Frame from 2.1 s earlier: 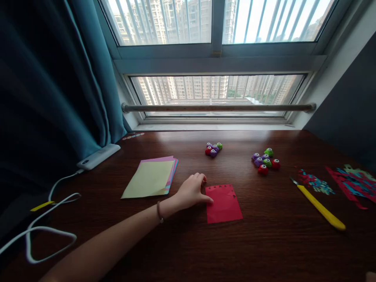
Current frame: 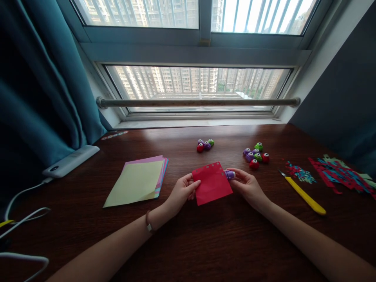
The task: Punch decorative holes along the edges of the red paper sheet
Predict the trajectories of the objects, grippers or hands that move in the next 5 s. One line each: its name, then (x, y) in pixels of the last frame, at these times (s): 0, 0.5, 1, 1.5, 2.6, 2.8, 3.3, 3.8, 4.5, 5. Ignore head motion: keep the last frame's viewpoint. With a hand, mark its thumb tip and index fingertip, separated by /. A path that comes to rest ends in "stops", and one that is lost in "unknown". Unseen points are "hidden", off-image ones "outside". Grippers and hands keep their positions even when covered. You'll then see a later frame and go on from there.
red paper sheet: (212, 184) (211, 184) (211, 184) (209, 185) (211, 187) (211, 189) (211, 193) (210, 193) (214, 192) (215, 192)
purple craft punch: (230, 175) (230, 177) (229, 179) (227, 181) (225, 185) (224, 186) (224, 190) (224, 191) (227, 193) (227, 193)
left hand: (203, 181)/(203, 178) (202, 181)/(202, 178) (202, 181)/(201, 179) (200, 180)/(198, 179) (203, 183)/(200, 185) (204, 185)/(200, 189) (201, 189)/(194, 194) (202, 192)/(195, 186) (224, 219)/(226, 184) (227, 229)/(227, 186)
right hand: (231, 181)/(228, 170) (229, 184)/(229, 173) (229, 186)/(228, 174) (227, 187)/(227, 179) (227, 191)/(224, 182) (225, 192)/(223, 184) (224, 196)/(224, 189) (225, 196)/(224, 189) (235, 177)/(233, 171) (222, 168)/(220, 164)

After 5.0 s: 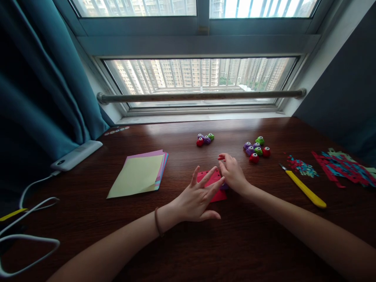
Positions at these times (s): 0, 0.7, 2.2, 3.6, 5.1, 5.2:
red paper sheet: (211, 185) (210, 185) (215, 184) (205, 178) stops
purple craft punch: (224, 186) hidden (229, 174) (250, 157) stops
left hand: (223, 220)/(224, 179) (226, 224)/(224, 179) (216, 201)/(216, 172) (200, 175)/(205, 175) stops
right hand: (220, 162)/(218, 158) (219, 163)/(215, 154) (232, 178)/(229, 171) (250, 159)/(252, 153) (223, 188)/(224, 189) (223, 188)/(224, 188)

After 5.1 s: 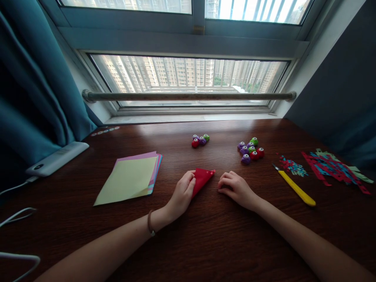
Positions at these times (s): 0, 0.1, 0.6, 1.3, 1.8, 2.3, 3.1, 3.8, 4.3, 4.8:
red paper sheet: (201, 179) (201, 179) (202, 179) (209, 184) (208, 187) (208, 188) (208, 189) (205, 184) (203, 186) (203, 187)
red craft punch: (195, 143) (195, 143) (195, 143) (195, 143) (195, 143) (195, 143) (196, 145) (226, 183) (225, 187) (225, 186)
left hand: (195, 177)/(200, 179) (195, 177)/(200, 179) (195, 177)/(200, 177) (210, 196)/(210, 190) (211, 202)/(211, 190) (212, 205)/(211, 190) (211, 206)/(210, 190) (205, 202)/(212, 195) stops
right hand: (219, 190)/(221, 191) (219, 190)/(220, 190) (220, 189)/(222, 190) (301, 147)/(299, 146) (301, 147)/(302, 148) (222, 154)/(222, 150) (193, 147)/(195, 142) (227, 190)/(226, 182) (226, 195)/(225, 186) (226, 196)/(226, 184)

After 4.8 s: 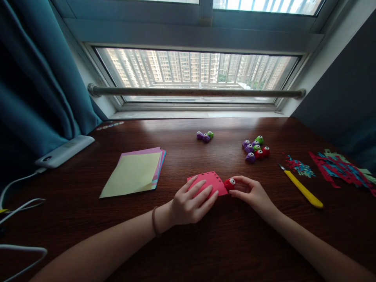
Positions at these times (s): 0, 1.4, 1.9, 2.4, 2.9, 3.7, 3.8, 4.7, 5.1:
red craft punch: (230, 184) (225, 191) (226, 191) (226, 192) (226, 192) stops
left hand: (208, 200)/(219, 194) (212, 205)/(219, 199) (216, 208)/(222, 198) (215, 206)/(219, 197) (216, 206)/(218, 197) (229, 217)/(233, 184) (230, 217)/(234, 186) (229, 203)/(232, 189) (229, 200)/(234, 183)
right hand: (231, 194)/(230, 182) (230, 195)/(224, 187) (229, 196)/(224, 188) (229, 197)/(224, 189) (229, 198)/(225, 190) (225, 184)/(224, 170) (226, 185)/(223, 171) (228, 186)/(223, 172) (225, 184)/(225, 172)

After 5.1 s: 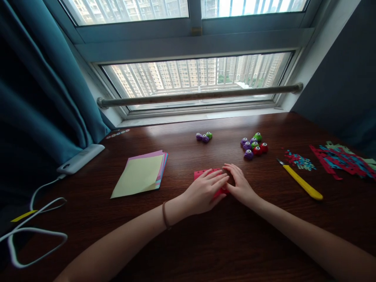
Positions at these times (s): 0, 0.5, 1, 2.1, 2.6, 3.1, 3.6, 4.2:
red paper sheet: (210, 182) (212, 184) (208, 183) (203, 176) (200, 174) (203, 177) (208, 185) (209, 186)
red craft punch: (226, 188) (226, 184) (221, 184) (231, 165) (245, 157) stops
left hand: (225, 195)/(230, 179) (213, 200)/(217, 178) (210, 199)/(217, 189) (200, 180)/(205, 177) (197, 173)/(199, 170) (200, 189)/(206, 181) (201, 202)/(212, 194) (202, 204)/(213, 195)
right hand: (223, 181)/(223, 170) (227, 190)/(223, 184) (223, 191)/(220, 183) (232, 170)/(233, 164) (246, 160)/(246, 155) (226, 175)/(223, 179) (222, 193)/(218, 187) (221, 193)/(215, 186)

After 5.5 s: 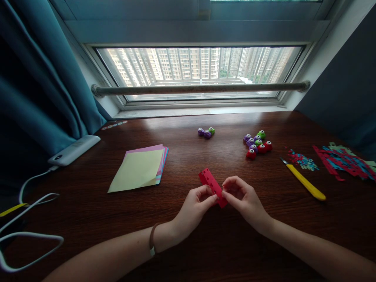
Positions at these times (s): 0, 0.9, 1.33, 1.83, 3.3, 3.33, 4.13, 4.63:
red paper sheet: (213, 187) (199, 175) (207, 180) (212, 194) (209, 184) stops
purple craft punch: (207, 134) (207, 134) (207, 134) (207, 134) (207, 134) (207, 134) (207, 140) (230, 179)
left hand: (221, 196)/(222, 198) (200, 187)/(199, 190) (200, 196)/(202, 199) (213, 200)/(218, 201) (211, 191)/(211, 177) (211, 191)/(211, 177) (210, 193)/(211, 177) (214, 200)/(220, 183)
right hand: (222, 193)/(223, 189) (307, 149)/(306, 148) (307, 147)/(309, 146) unknown

